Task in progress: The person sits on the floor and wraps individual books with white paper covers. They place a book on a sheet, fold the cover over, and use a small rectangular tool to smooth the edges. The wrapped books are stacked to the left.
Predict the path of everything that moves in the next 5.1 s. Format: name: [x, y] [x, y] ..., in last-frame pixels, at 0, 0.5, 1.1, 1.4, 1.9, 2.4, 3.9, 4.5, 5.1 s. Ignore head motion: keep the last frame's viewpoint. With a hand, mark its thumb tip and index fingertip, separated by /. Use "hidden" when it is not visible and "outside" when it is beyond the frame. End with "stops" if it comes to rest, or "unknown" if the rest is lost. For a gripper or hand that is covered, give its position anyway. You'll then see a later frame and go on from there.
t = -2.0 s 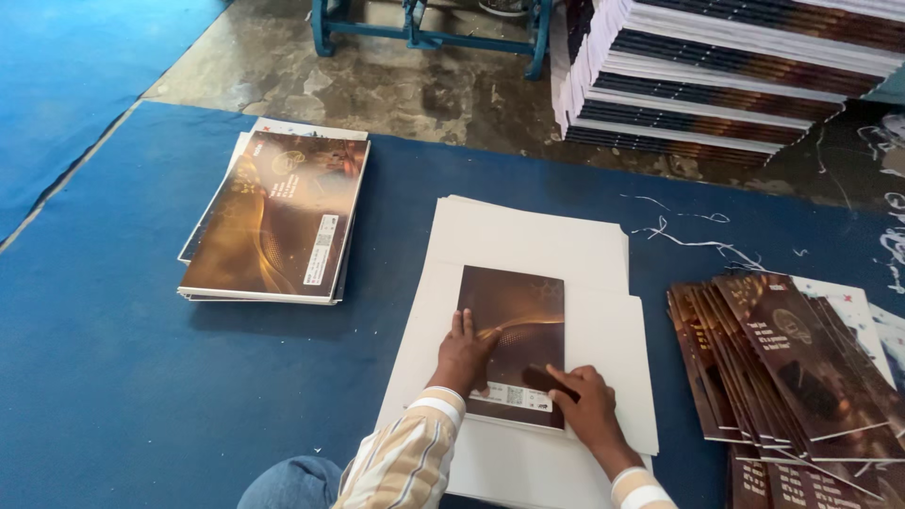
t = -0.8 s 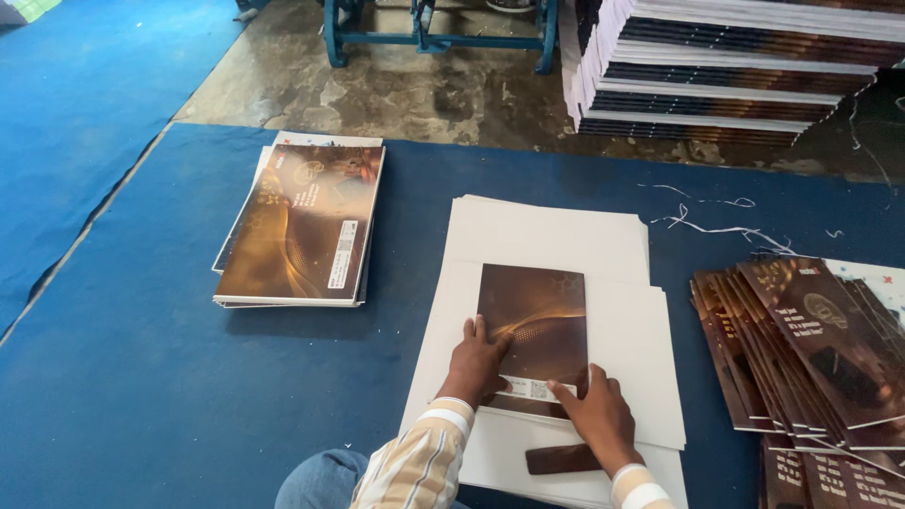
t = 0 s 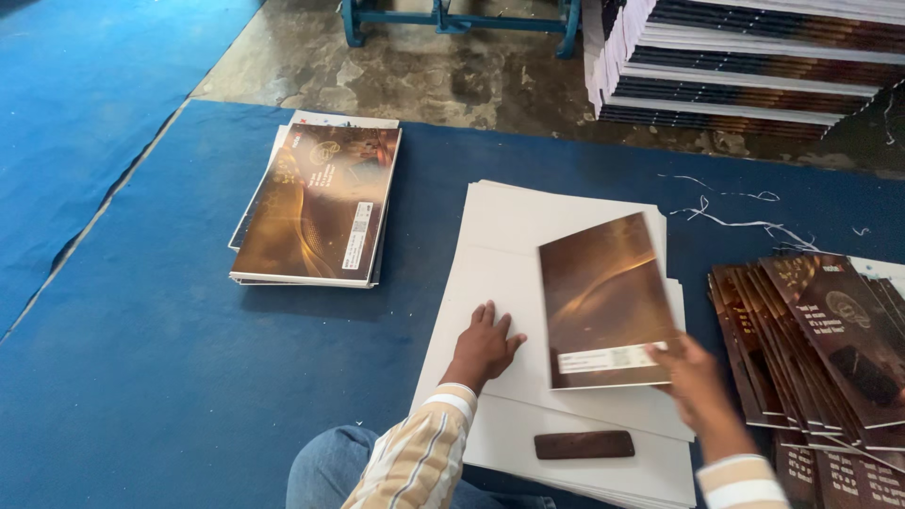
brown and gold booklet with white inside: [605, 304] [825, 242] [845, 339] [836, 329] stops
brown and gold booklet with white inside: [537, 339] [537, 339] [537, 339] [537, 339] [566, 338] [580, 339] [553, 316] [539, 311] [517, 309]
left hand: [523, 337]/[506, 313] [514, 355]/[484, 308] [514, 358]/[479, 312] [515, 359]/[480, 311] [519, 356]/[483, 314] [483, 328]/[468, 315] [483, 325]/[485, 313] [484, 324]/[486, 313] [485, 317]/[485, 320]
right hand: [648, 349]/[658, 332] [856, 328]/[873, 308] [818, 402]/[847, 358] [767, 399]/[800, 371] [660, 392]/[694, 393] [687, 377]/[694, 378] [633, 314]/[628, 299] [567, 330]/[593, 287] [560, 326]/[581, 287]

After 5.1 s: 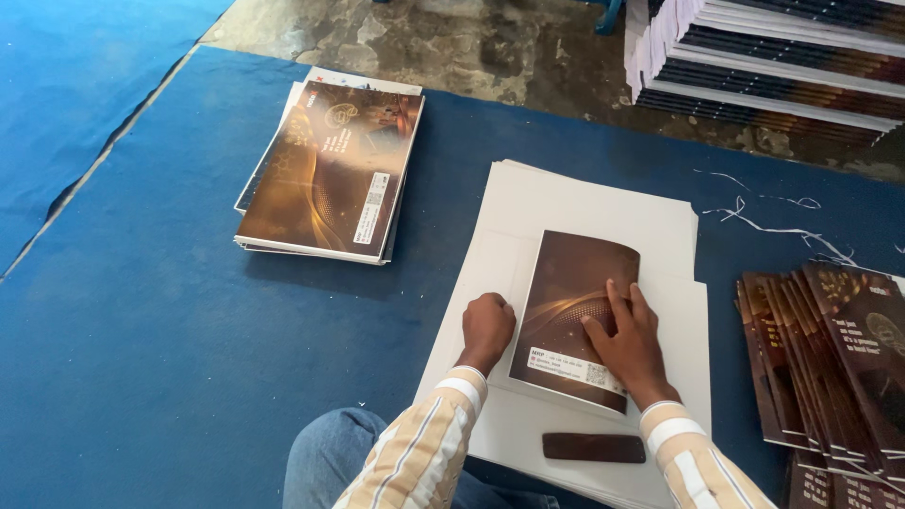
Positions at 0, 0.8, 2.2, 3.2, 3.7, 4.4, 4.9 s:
dark brown rectangular smoothing tool: [594, 447] [594, 447] [594, 447] [590, 445] [582, 443] [600, 393] [610, 375]
left hand: [506, 306]/[506, 309] [515, 318]/[507, 308] [525, 316]/[525, 313] [535, 324]/[533, 312] [545, 326]/[569, 304] [547, 344]/[569, 307] [536, 370]/[568, 306]
right hand: [585, 323]/[611, 284] [567, 329]/[592, 290] [562, 330]/[586, 296] [595, 468]/[585, 426] [604, 451]/[588, 432] [607, 408]/[601, 376] [619, 390]/[618, 362]

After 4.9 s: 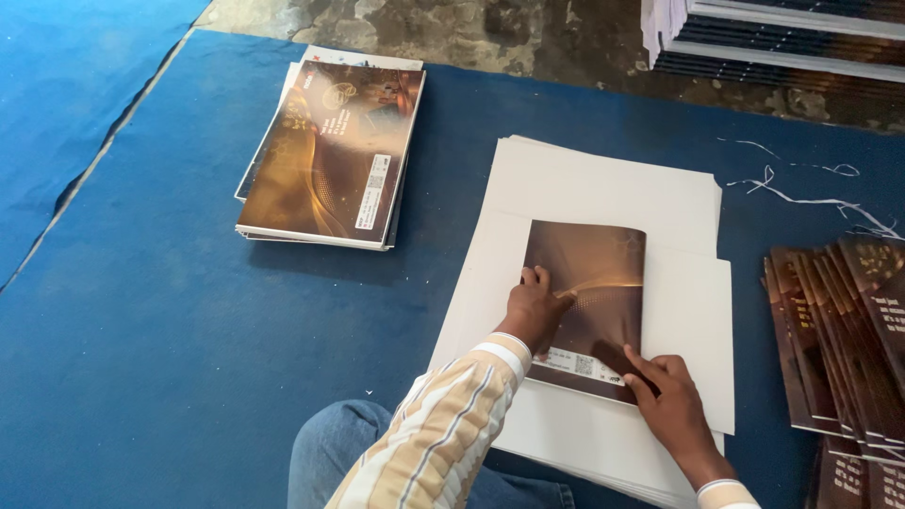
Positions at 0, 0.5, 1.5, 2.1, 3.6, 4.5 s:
dark brown rectangular smoothing tool: [619, 362] [632, 311] [649, 243] [642, 270] [583, 422] [600, 441]
left hand: [540, 358]/[574, 292] [541, 361]/[574, 291] [541, 359]/[573, 289] [541, 360]/[574, 289] [542, 359]/[568, 295] [510, 306]/[478, 288]
right hand: [627, 378]/[626, 349] [639, 329]/[641, 299] [647, 255]/[657, 233] [645, 284]/[651, 258] [592, 440]/[579, 404] [617, 363]/[658, 349]

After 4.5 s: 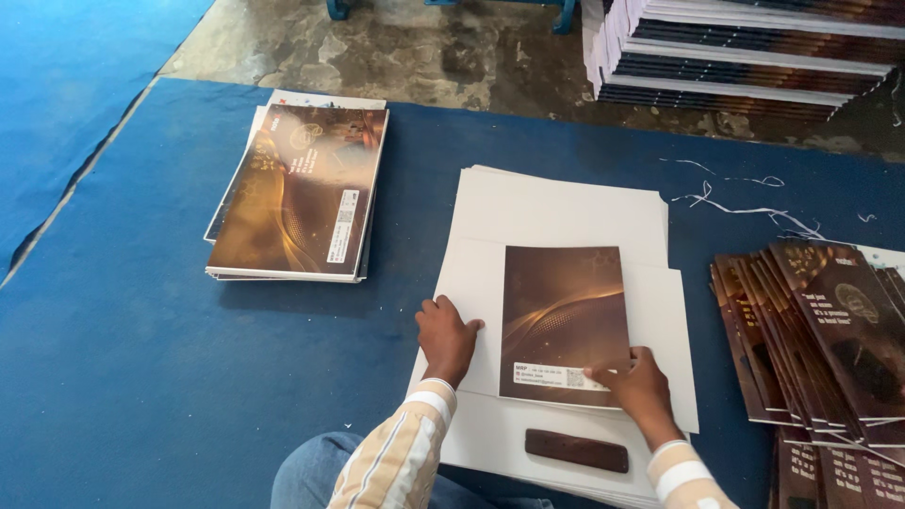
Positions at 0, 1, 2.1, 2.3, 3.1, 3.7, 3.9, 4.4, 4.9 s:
brown and gold booklet with white inside: [564, 325] [890, 219] [842, 331] stops
brown and gold booklet with white inside: [651, 325] [651, 325] [573, 346] [578, 352] [588, 361] [586, 356] [594, 348] [623, 357] [637, 356]
left hand: [480, 325]/[448, 309] [476, 323]/[444, 307] [447, 305]/[446, 322] [448, 310]/[447, 320] [444, 312]/[441, 316] [452, 304]/[435, 300] [456, 301]/[440, 301] [484, 317]/[475, 318] [505, 321]/[498, 320]
right hand: [585, 371]/[623, 354] [875, 357]/[892, 333] [655, 387]/[693, 393] [658, 390]/[692, 394] [696, 372]/[715, 369] [698, 369]/[702, 356] [704, 372]/[705, 362] [729, 364]/[736, 362] [739, 344]/[749, 332]

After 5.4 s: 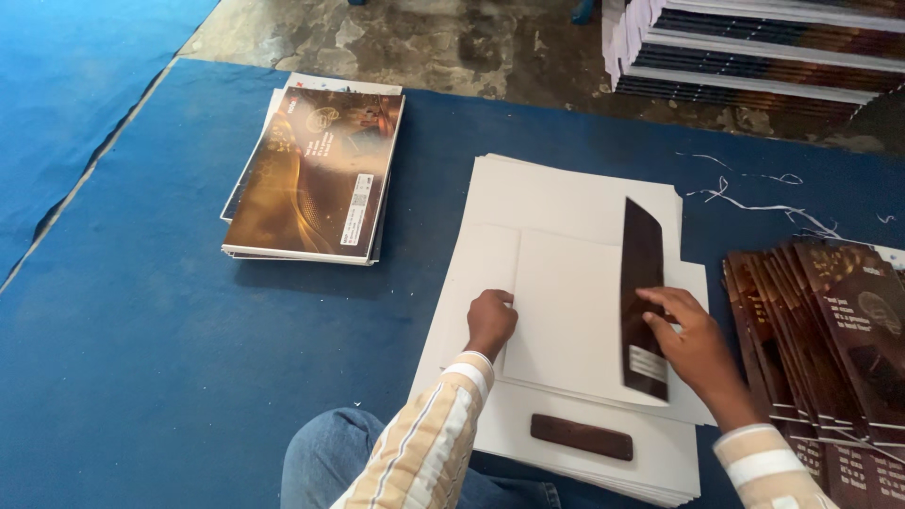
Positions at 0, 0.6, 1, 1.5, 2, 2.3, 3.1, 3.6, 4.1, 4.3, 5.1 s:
dark brown rectangular smoothing tool: [581, 437] [581, 437] [581, 437] [581, 437] [581, 437] [581, 437] [581, 437] [581, 437] [579, 429] [578, 430] [608, 369]
brown and gold booklet with white inside: [601, 311] [592, 299] [578, 313] [574, 310] [571, 305] [572, 305] stops
left hand: [506, 310]/[509, 298] [501, 310]/[507, 298] [501, 315]/[507, 303] [507, 309]/[506, 309] [504, 305]/[507, 304] [505, 305]/[509, 303] [539, 319]/[538, 305] [541, 338]/[566, 295] [550, 321]/[567, 297] stops
right hand: [646, 313]/[641, 288] [611, 305]/[618, 271] [587, 318]/[610, 277] [577, 315]/[601, 275] [570, 311]/[594, 273] [569, 313]/[593, 274] [575, 314]/[596, 277] [590, 320]/[601, 281] [585, 434]/[587, 415] [587, 445]/[581, 415] [624, 381]/[608, 347]

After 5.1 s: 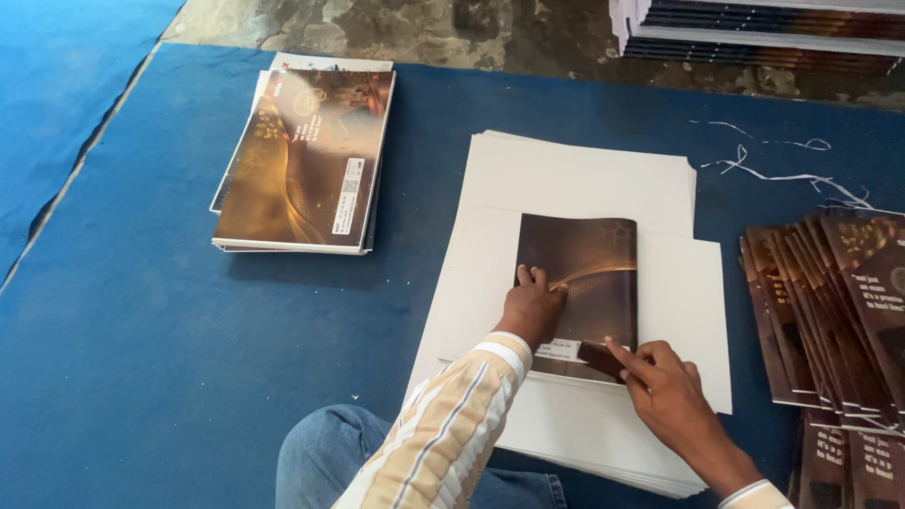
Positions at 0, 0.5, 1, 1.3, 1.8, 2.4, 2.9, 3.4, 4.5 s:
dark brown rectangular smoothing tool: [608, 363] [622, 368] [627, 330] [631, 293] [639, 248] [641, 227] [631, 275] [623, 332] [575, 439]
left hand: [547, 315]/[564, 283] [540, 359]/[563, 286] [536, 363]/[564, 283] [535, 361]/[565, 282] [536, 360]/[566, 281] [537, 359]/[564, 282] [540, 362]/[566, 284] [537, 362]/[564, 284] [543, 344]/[537, 285]
right hand: [622, 379]/[606, 342] [625, 380]/[622, 349] [634, 342]/[630, 314] [637, 305]/[636, 278] [639, 258]/[644, 233] [639, 237]/[648, 217] [633, 284]/[634, 257] [626, 342]/[622, 315] [589, 411]/[589, 400]

